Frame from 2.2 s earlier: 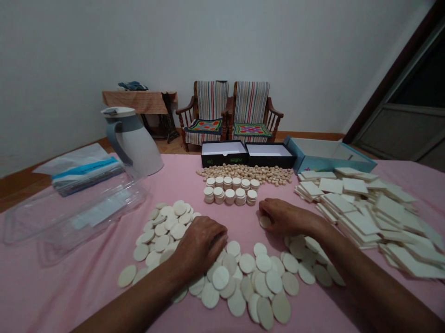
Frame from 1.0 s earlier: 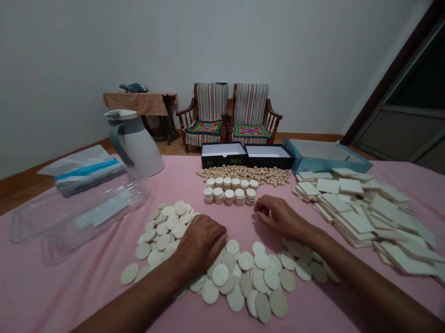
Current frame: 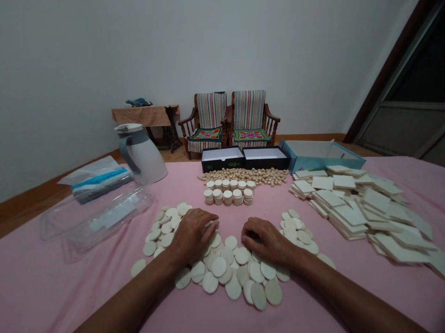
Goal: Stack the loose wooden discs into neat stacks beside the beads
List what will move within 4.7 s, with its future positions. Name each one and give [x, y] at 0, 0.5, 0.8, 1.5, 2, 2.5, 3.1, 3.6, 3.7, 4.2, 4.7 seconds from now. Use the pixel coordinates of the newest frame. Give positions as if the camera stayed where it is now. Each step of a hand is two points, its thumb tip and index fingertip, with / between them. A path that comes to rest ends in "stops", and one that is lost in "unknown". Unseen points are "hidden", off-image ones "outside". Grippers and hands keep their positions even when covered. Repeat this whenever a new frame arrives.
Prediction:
round wooden disc: hidden hidden hidden [216, 215] [217, 220] [217, 221] [208, 210] [209, 212] [210, 213] [210, 213] hidden
round wooden disc: hidden hidden hidden hidden hidden hidden [208, 228] [208, 228] [207, 227] [206, 211] [209, 211]
left hand: [217, 224]/[219, 221] [197, 207]/[198, 203] [198, 213]/[202, 213] [212, 214]/[219, 213] [210, 222]/[221, 216] [214, 229]/[223, 218] [209, 215]/[209, 210] [208, 220]/[209, 216] [206, 229]/[209, 220] [206, 217]/[208, 208] [211, 213]/[207, 213]

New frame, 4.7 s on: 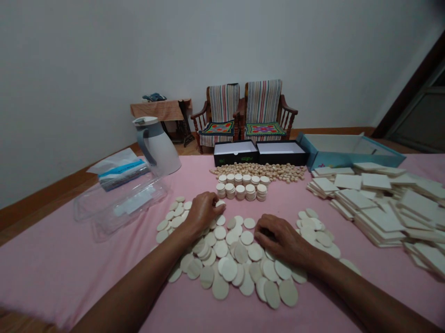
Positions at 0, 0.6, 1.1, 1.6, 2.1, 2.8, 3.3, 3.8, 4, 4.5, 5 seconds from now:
round wooden disc: [220, 220] [220, 220] [222, 219] [223, 220] [219, 210] [222, 202] [221, 201] hidden hidden hidden hidden
round wooden disc: [231, 223] [231, 223] [231, 223] [231, 223] [231, 223] [231, 223] [231, 220] [222, 201] [223, 201] [221, 201] hidden
round wooden disc: [238, 220] [238, 220] [238, 220] [238, 220] [238, 220] [238, 220] [238, 220] [238, 220] [238, 220] [237, 220] [230, 211]
left hand: [223, 206]/[219, 205] [222, 209]/[219, 203] [221, 225]/[220, 218] [224, 225]/[225, 218] [220, 214]/[219, 209] [226, 208]/[226, 204] [229, 227]/[233, 221] [224, 206]/[226, 198] [224, 206]/[226, 198] [234, 222]/[248, 221] unknown

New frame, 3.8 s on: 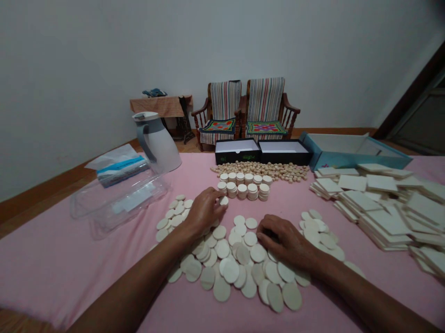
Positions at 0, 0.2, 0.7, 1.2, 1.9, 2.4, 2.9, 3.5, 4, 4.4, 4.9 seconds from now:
round wooden disc: [239, 220] [239, 220] [239, 220] [232, 211] [224, 200] [224, 199] [220, 198] [220, 198] [220, 198] [220, 198] hidden
round wooden disc: [241, 229] [241, 229] [241, 229] [241, 229] [241, 229] [241, 229] [241, 229] [241, 229] [241, 229] [241, 227] [232, 209]
left hand: [225, 205]/[228, 197] [225, 206]/[228, 197] [236, 222]/[250, 221] unknown

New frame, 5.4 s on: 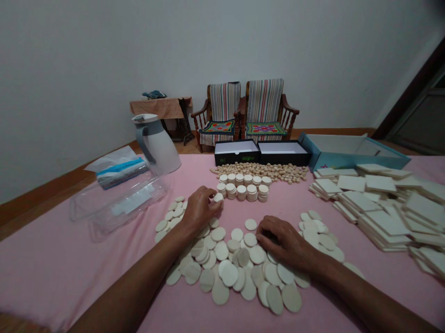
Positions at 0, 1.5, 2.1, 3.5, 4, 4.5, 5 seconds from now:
round wooden disc: [217, 235] [217, 235] [217, 233] [218, 195] stops
left hand: [218, 202]/[218, 196] [216, 202]/[221, 193] [215, 239]/[224, 230] [218, 199]/[220, 193] [215, 203]/[212, 197] [224, 222]/[229, 224] [209, 198]/[213, 197]
right hand: [261, 236]/[261, 241] [262, 236]/[262, 241] [262, 237]/[262, 241] [261, 236]/[262, 242] [262, 236]/[262, 241] [263, 230]/[253, 227] [262, 230]/[249, 226]

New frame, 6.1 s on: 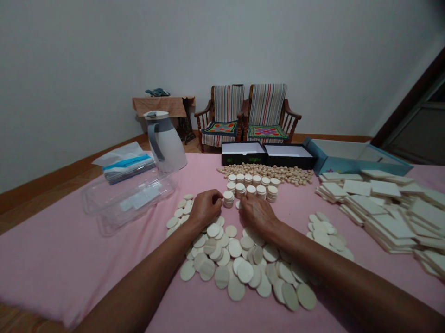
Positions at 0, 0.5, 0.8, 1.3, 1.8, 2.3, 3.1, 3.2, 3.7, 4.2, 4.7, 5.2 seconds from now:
round wooden disc: hidden [259, 238] [260, 222] [253, 219] [241, 204] [241, 204] [241, 204] [241, 204] hidden hidden hidden hidden
round wooden disc: [248, 232] [248, 232] [248, 232] [248, 232] [248, 232] [248, 232] [251, 223] [252, 222] [241, 203] stops
right hand: [247, 207]/[241, 200] [267, 244]/[257, 235] [270, 229]/[257, 219] [256, 223]/[256, 215] [243, 206]/[242, 197] [253, 215]/[247, 213] [255, 227]/[254, 219] [253, 228]/[253, 219] [245, 206]/[239, 199] [251, 208]/[247, 209] [250, 213]/[247, 215] [255, 242]/[241, 232]

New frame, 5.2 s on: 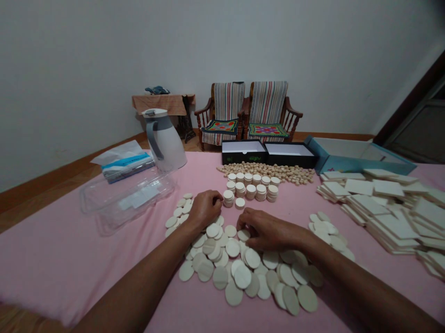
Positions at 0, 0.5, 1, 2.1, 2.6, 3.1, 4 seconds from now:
round wooden disc: [243, 234] [249, 220] [241, 202] [240, 200] [240, 200] hidden hidden
round wooden disc: [230, 230] [230, 230] [230, 230] [231, 231] [239, 224] [241, 200] [240, 199]
right hand: [254, 242]/[241, 232] [258, 227]/[250, 218] [248, 207]/[246, 200] [240, 237]/[227, 229] [250, 231]/[237, 221] [247, 204]/[243, 198] [250, 207]/[247, 208]

